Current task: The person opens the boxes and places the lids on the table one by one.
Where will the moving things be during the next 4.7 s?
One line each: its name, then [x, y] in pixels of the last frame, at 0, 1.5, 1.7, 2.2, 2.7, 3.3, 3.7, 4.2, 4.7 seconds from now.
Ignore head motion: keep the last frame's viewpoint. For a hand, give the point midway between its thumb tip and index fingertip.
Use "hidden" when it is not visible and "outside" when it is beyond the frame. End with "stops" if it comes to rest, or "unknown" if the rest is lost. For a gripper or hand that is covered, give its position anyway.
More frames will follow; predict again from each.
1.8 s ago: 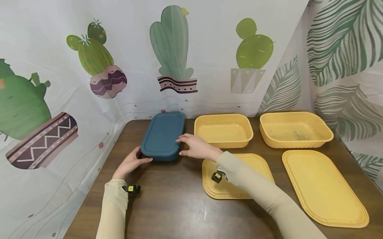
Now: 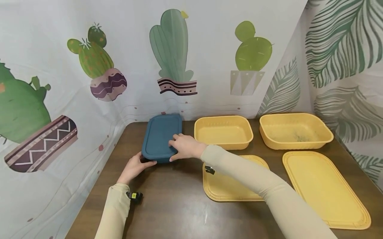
left hand: [154, 156] [162, 159] [163, 159] [158, 157] [137, 141] [139, 134] [139, 135] [136, 139] [135, 144]
right hand: [171, 154] [177, 147] [178, 146] [178, 147] [173, 155] [174, 155] [174, 154] [178, 150] [181, 147]

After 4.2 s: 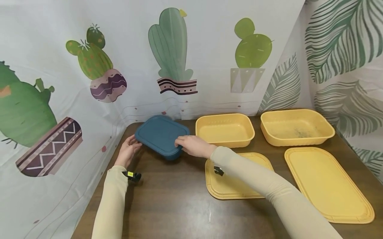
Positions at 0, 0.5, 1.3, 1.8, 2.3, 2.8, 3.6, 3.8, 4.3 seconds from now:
left hand: [138, 139] [137, 144] [138, 147] [142, 144] stops
right hand: [180, 149] [182, 146] [183, 140] [182, 139] [179, 141] stops

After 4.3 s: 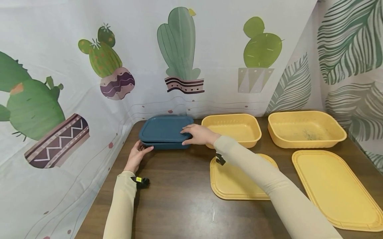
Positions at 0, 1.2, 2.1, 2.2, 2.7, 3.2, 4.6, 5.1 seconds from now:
dark blue plastic lid: [167, 129] [167, 127] [166, 126] [167, 126] [167, 126] [167, 126] [165, 122] [166, 120]
right hand: [183, 139] [184, 135] [183, 133] [182, 133] [182, 132] [182, 132] [179, 125] [179, 122]

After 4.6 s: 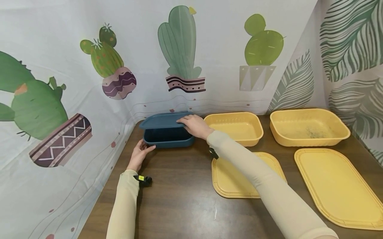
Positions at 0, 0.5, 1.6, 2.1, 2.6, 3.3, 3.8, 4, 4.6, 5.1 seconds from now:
dark blue plastic lid: [167, 121] [167, 119] [168, 117] [166, 116] [166, 113] [171, 111] [173, 114] [174, 115] [174, 119] [174, 131]
right hand: [181, 124] [180, 121] [182, 117] [182, 115] [183, 113] [190, 110] [192, 112] [193, 111] [194, 113] [194, 122]

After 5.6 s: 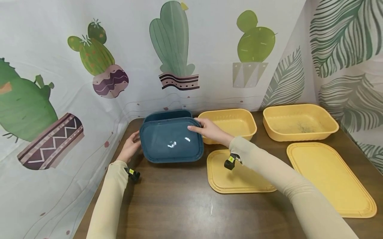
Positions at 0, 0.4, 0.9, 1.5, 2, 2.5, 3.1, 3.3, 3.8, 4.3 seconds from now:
dark blue plastic lid: [171, 140] [173, 148] [173, 157] [172, 163] [171, 167] [172, 171] [170, 173] [170, 174] [169, 175] hidden
dark blue plastic box: [168, 118] [168, 122] [168, 125] [168, 126] [168, 127] [167, 127] [168, 127] [168, 127] [167, 127] hidden
right hand: [189, 128] [189, 134] [187, 137] [186, 144] [187, 148] [187, 149] [189, 155] stops

